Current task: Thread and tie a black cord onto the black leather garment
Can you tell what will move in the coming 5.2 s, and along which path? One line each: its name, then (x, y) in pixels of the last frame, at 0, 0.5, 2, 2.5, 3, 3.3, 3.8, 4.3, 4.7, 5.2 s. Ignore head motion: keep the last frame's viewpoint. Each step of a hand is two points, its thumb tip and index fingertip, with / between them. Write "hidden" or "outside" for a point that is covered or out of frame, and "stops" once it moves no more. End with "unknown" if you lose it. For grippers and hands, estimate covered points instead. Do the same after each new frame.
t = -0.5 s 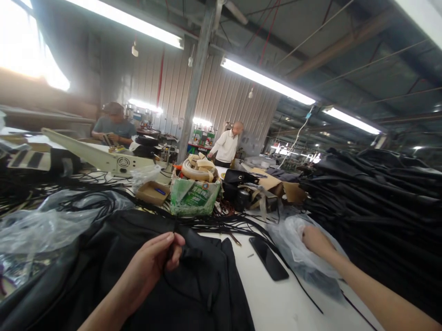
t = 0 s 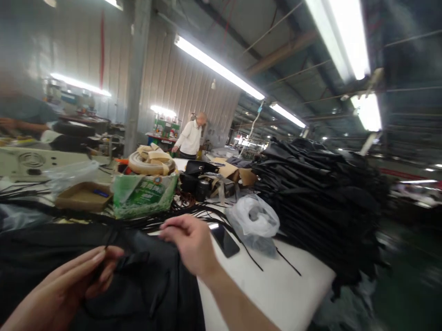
black drawstring cord: (102, 263) (112, 242) hidden hidden (105, 284) (90, 279) (88, 301) (150, 246) (173, 257) (187, 246)
small black cord stopper: (160, 232) (139, 245) hidden hidden hidden (92, 243) (107, 248) (106, 247) (116, 251) (113, 251)
right hand: (163, 227)/(164, 228) (131, 257)/(140, 240) unknown

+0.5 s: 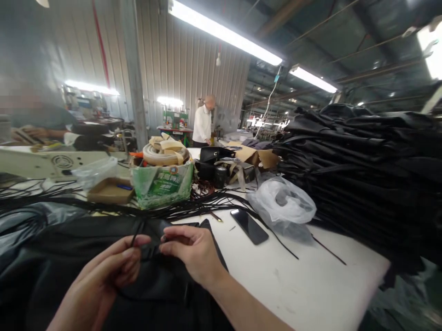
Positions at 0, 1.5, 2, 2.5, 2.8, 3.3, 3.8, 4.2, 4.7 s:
black drawstring cord: (137, 235) hidden hidden (137, 276) (121, 273) (123, 293) (174, 242) (201, 253) (215, 241)
small black cord stopper: (163, 238) hidden hidden hidden (118, 237) (132, 243) (132, 241) (142, 245) (138, 246)

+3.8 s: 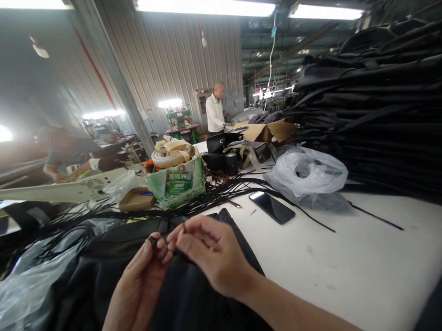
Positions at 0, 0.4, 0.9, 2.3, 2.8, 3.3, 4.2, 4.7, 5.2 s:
black drawstring cord: (181, 237) (209, 244) (221, 230) (175, 250) (175, 249) (175, 249) (175, 247) (176, 248) (178, 248)
small black cord stopper: (153, 241) (161, 243) (156, 245) (166, 247) stops
small silver metal cord tip: (253, 211) (253, 211) (253, 211) (253, 211) (253, 211) (253, 211) (253, 211) (240, 213) (223, 215)
left hand: (155, 240)/(159, 236) (163, 243)/(167, 240) (163, 244)/(164, 243) (168, 246)/(170, 241) (169, 247)/(172, 241) (171, 246)/(175, 240) (172, 244)/(176, 240) unknown
right hand: (175, 242)/(177, 243) (197, 206)/(201, 207) (238, 175)/(237, 173) (176, 256)/(175, 266) (172, 253)/(170, 262) (176, 253)/(179, 264) (176, 247)/(170, 256) (220, 210)/(216, 211) (257, 210)/(253, 210)

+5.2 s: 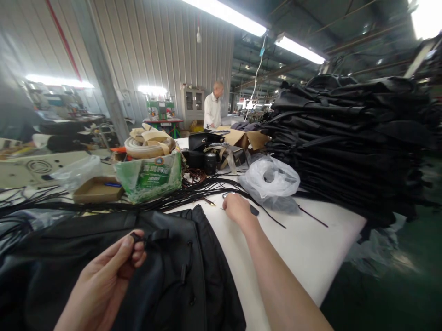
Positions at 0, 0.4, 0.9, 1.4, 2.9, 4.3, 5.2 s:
black drawstring cord: (148, 241) (149, 242) (147, 246) (145, 247) (147, 248) (146, 259) (144, 273)
small silver metal cord tip: (192, 210) (178, 210) (140, 237) (140, 238) (143, 239) (144, 240) (136, 244)
right hand: (228, 207)/(225, 207) (184, 206)/(178, 207) (151, 236)/(140, 238) (150, 238)/(138, 241) (152, 241)/(138, 241) (149, 239)/(145, 238) (133, 264)/(134, 236)

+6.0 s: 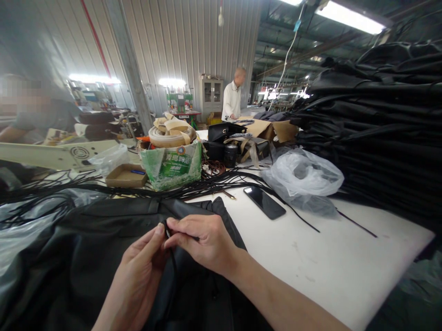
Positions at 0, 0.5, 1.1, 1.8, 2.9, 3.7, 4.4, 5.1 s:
black drawstring cord: (173, 261) (173, 260) (175, 260) (169, 256) (167, 264) (161, 249) (166, 248) (169, 244)
small black cord stopper: (165, 225) (164, 225) (165, 225) (160, 224) (161, 227) (156, 223) (161, 225) (155, 222)
small silver metal cord tip: (168, 234) (167, 233) hidden hidden hidden hidden hidden (163, 225)
left hand: (174, 227)/(173, 226) (174, 227)/(174, 224) (173, 229)/(176, 224) (167, 226)/(170, 222) (162, 232)/(173, 229) (163, 226)/(165, 219) (164, 226)/(169, 220) (161, 221)/(164, 217)
right hand: (166, 241)/(163, 229) (167, 240)/(162, 229) (170, 242)/(163, 230) (167, 248)/(158, 235) (162, 258)/(160, 241) (168, 236)/(159, 233) (170, 229)/(167, 239) (172, 227)/(163, 230)

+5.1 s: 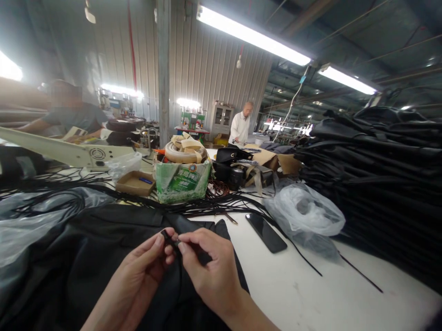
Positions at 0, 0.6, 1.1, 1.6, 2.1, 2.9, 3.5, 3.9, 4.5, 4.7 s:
black drawstring cord: (177, 261) (175, 272) (175, 273) (174, 271) (174, 273) (167, 281) (164, 281) (163, 285) (164, 279) (165, 277)
left hand: (172, 236)/(173, 232) (163, 242)/(171, 231) (165, 243)/(174, 233) (172, 240)/(176, 234) (180, 244)/(174, 233) (175, 243)/(171, 241) (178, 241)/(170, 242) (177, 240)/(169, 242) (175, 239)/(169, 227) (174, 239)/(168, 228)
right hand: (184, 245)/(175, 245) (185, 247)/(176, 246) (184, 247)/(176, 249) (184, 247)/(174, 250) (183, 251)/(173, 253) (167, 266)/(165, 258) (173, 261)/(162, 262) (175, 259)/(163, 258) (180, 251)/(171, 250) (182, 250)/(174, 251)

